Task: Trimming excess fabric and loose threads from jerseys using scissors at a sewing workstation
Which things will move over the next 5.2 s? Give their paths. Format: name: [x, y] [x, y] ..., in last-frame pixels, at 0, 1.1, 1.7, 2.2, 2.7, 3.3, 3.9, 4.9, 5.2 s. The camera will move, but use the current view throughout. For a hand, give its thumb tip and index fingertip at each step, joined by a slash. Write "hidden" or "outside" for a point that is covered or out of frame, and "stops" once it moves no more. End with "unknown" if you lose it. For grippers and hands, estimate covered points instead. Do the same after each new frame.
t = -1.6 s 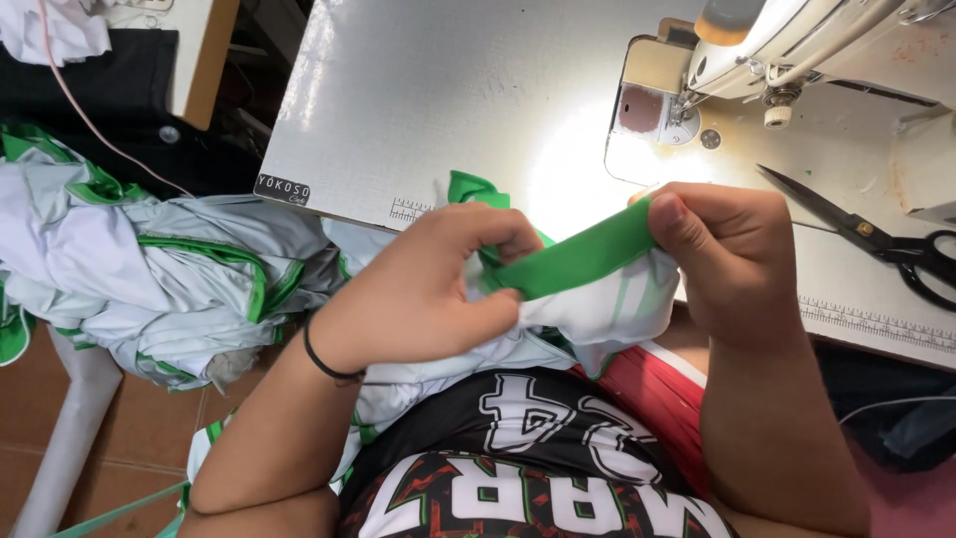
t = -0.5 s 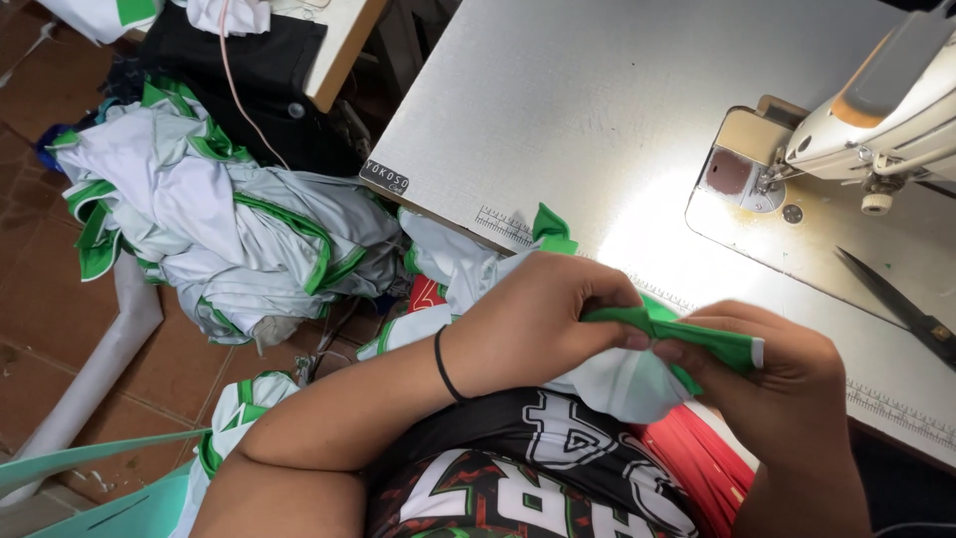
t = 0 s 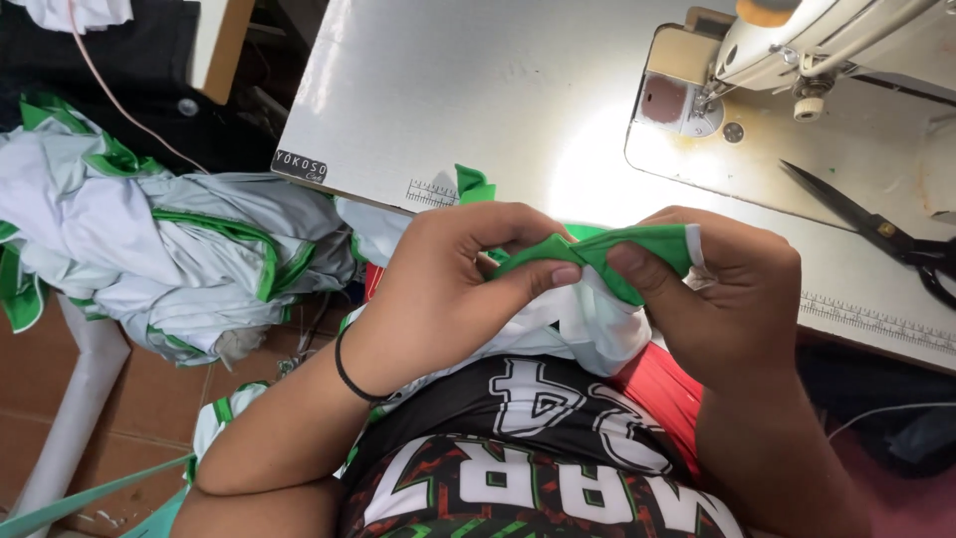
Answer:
white jersey with green collar: [586, 296] [580, 309] [619, 304] [646, 308] [624, 293] [616, 282] [605, 270] [471, 233] [467, 246]
left hand: [577, 269]/[575, 267] [593, 296]/[589, 284] [612, 339]/[580, 335] [597, 337]/[551, 342] [544, 317]/[487, 323] [560, 322]/[525, 334] [568, 323]/[537, 324] [454, 196]/[398, 124] [410, 153]/[411, 188]
right hand: [609, 247]/[618, 259] [601, 305]/[601, 269] [696, 285]/[695, 251] [746, 239]/[756, 219] [676, 285]/[698, 231] [720, 220]/[709, 216] [679, 169]/[663, 150] [646, 178]/[635, 167] [638, 184]/[626, 174]

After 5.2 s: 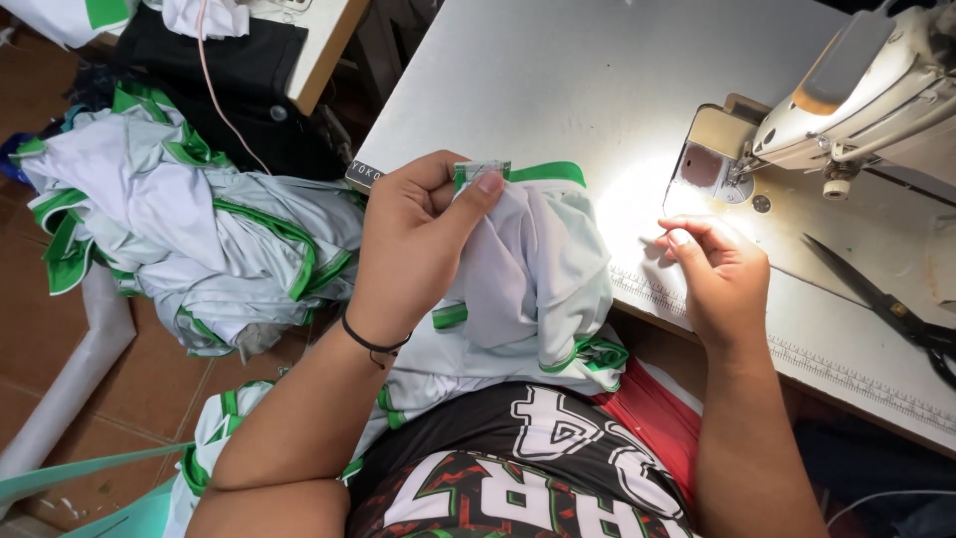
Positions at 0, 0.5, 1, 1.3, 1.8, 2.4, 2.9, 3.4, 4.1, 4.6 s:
white jersey with green collar: [530, 262] [537, 272] [517, 262] [554, 289] [699, 323] [606, 247] [588, 246] [624, 280] [653, 310] [651, 303]
left hand: [496, 174]/[489, 204] [526, 207]/[538, 194] [473, 171]/[480, 165] [471, 269]/[481, 272] [602, 77]/[626, 160] [556, 160]/[567, 156] [580, 264]/[584, 205] [609, 233]/[608, 251] [674, 330]/[629, 291] [677, 324]/[643, 323]
right hand: [673, 236]/[663, 226] [670, 235]/[658, 227] [671, 234]/[659, 227] [669, 233]/[657, 227] [738, 220]/[726, 204] [781, 226]/[782, 202] [635, 228]/[615, 192] [670, 261]/[661, 239] [688, 264]/[706, 259] [679, 267]/[695, 258]

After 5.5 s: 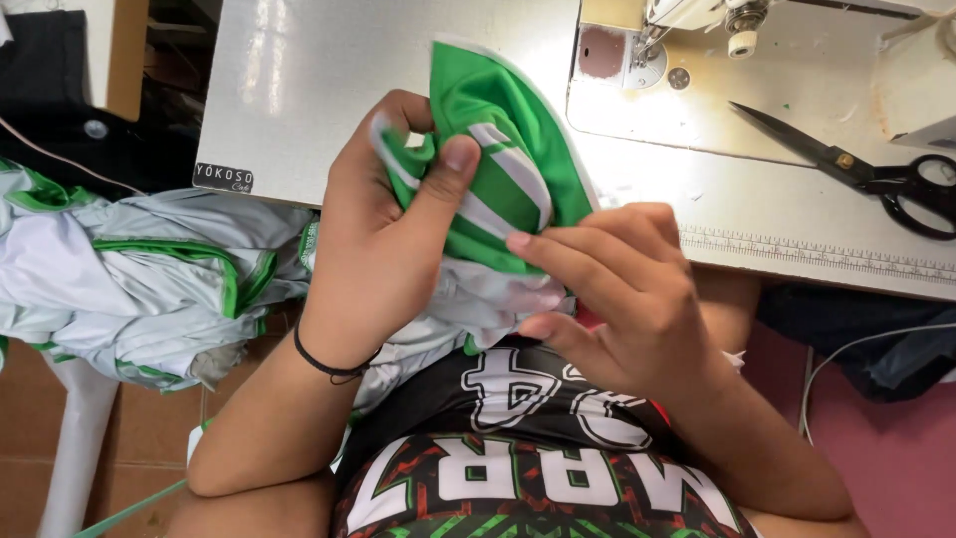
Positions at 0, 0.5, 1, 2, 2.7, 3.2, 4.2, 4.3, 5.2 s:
white jersey with green collar: [493, 202] [479, 220] [499, 218] [516, 222] [523, 230] [534, 239] [520, 250] [526, 257] [549, 260]
left hand: [466, 138]/[457, 158] [412, 131]/[442, 142] [435, 140]/[460, 153] [563, 269]/[508, 187] [560, 274]/[520, 199] [567, 276]/[562, 238] [505, 189]/[489, 201] [525, 208]/[511, 210] [568, 255]/[561, 254]
right hand: [527, 329]/[522, 243] [567, 272]/[556, 236] [605, 261]/[597, 273] [609, 274]/[613, 290] [624, 272]/[612, 299] [629, 287]/[621, 326] [575, 274]/[592, 290] [577, 267]/[587, 266] [576, 264]/[593, 239]

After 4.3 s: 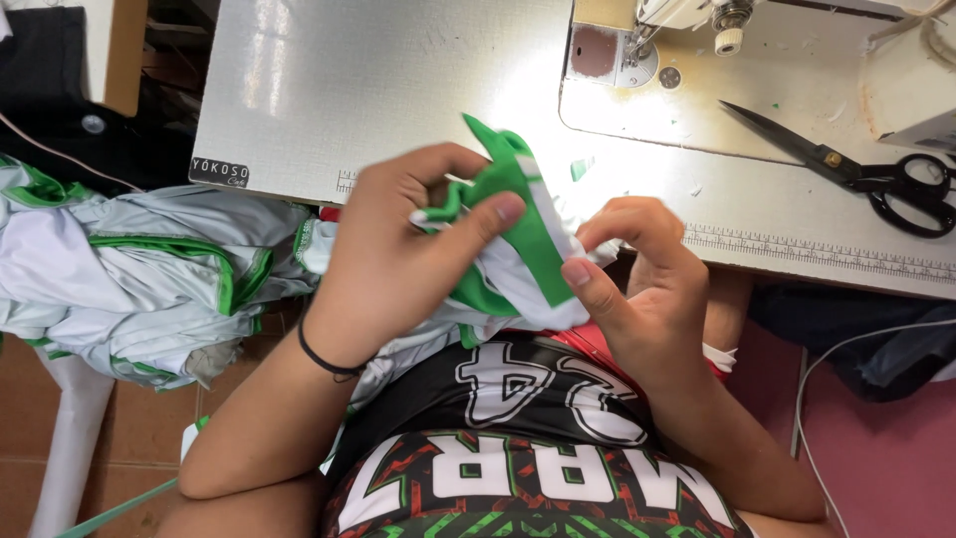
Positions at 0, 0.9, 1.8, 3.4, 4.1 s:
white jersey with green collar: [515, 247] [531, 251] [506, 234] hidden [158, 263]
white jersey with green collar: [343, 252] [343, 252] [343, 252] [343, 252] [468, 294]
left hand: [516, 201]/[503, 204] [558, 247]/[553, 247] [513, 193]/[497, 203] unknown
right hand: [569, 260]/[578, 260] [567, 258]/[584, 234] [552, 274]/[572, 251] [591, 173]/[589, 167] [530, 310]/[497, 254]

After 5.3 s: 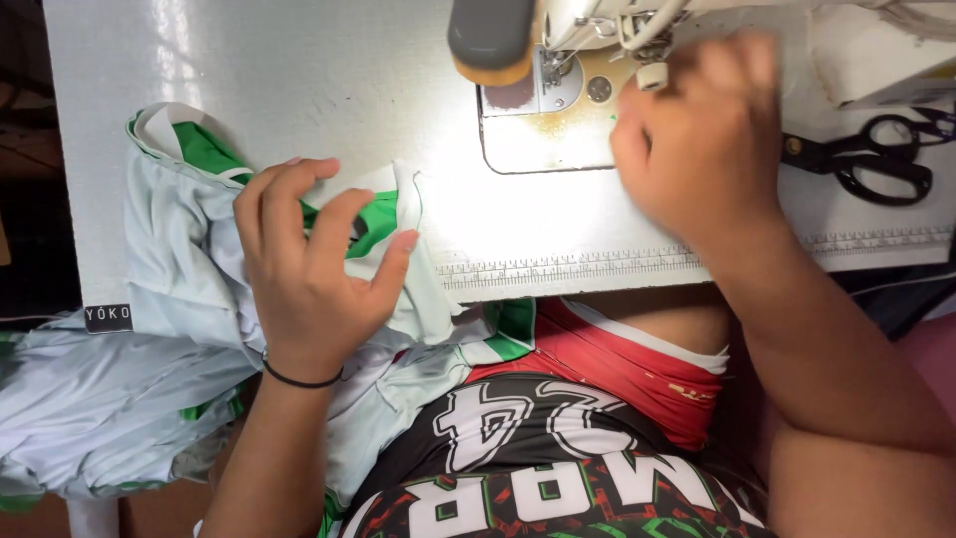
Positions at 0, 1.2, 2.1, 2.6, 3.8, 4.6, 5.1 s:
white jersey with green collar: [284, 254] [326, 268] [527, 350] [529, 363] [520, 392] [529, 400] [525, 393]
left hand: [406, 222]/[365, 199] [510, 276]/[455, 314] [529, 384]/[513, 367] [479, 519]/[452, 484] [536, 383]/[551, 378] [530, 393]/[545, 387] [515, 405]/[508, 410]
right hand: [634, 104]/[641, 113] [613, 238]/[624, 251] [657, 398]/[647, 373] [649, 335]/[654, 305] [568, 348]/[567, 343] [579, 378]/[564, 328] [552, 391]/[554, 376]

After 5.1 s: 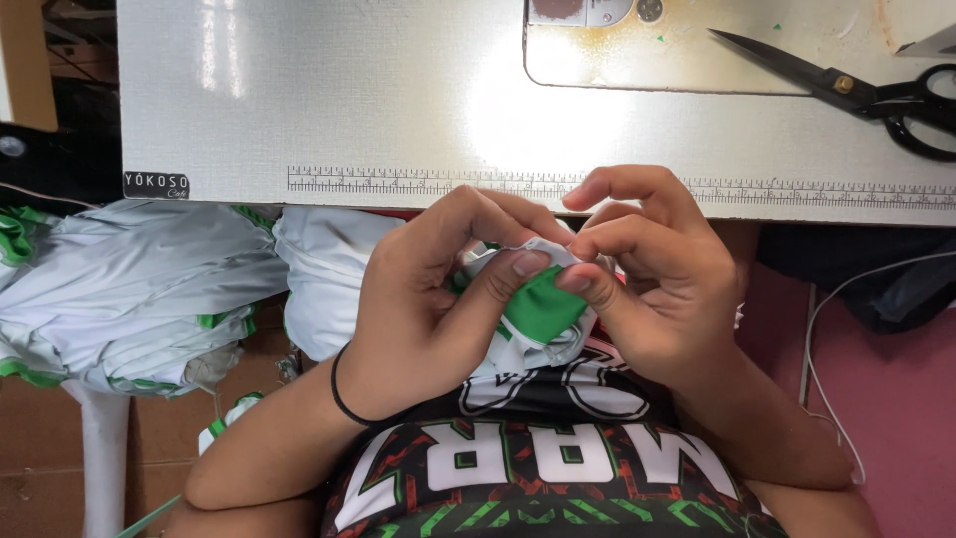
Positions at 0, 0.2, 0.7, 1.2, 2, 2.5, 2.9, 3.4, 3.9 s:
white jersey with green collar: [535, 306] [525, 300] [528, 293] [535, 299] [484, 257] [493, 227] [507, 203] [538, 211] [490, 182]
left hand: [535, 248]/[526, 258] [517, 235]/[507, 245] [503, 229]/[498, 222] [506, 240]/[504, 230] [468, 161]/[444, 169] [536, 71]/[522, 66] [544, 73]/[520, 43] [550, 100]/[545, 92] [587, 5]/outside
right hand: [568, 271]/[571, 263] [562, 266]/[561, 251] [606, 224]/[649, 198] [570, 263]/[586, 235] [520, 243]/[549, 189] [568, 144]/[561, 107] [582, 131]/[560, 103] [569, 126]/[556, 102] [602, 49]/[600, 24]

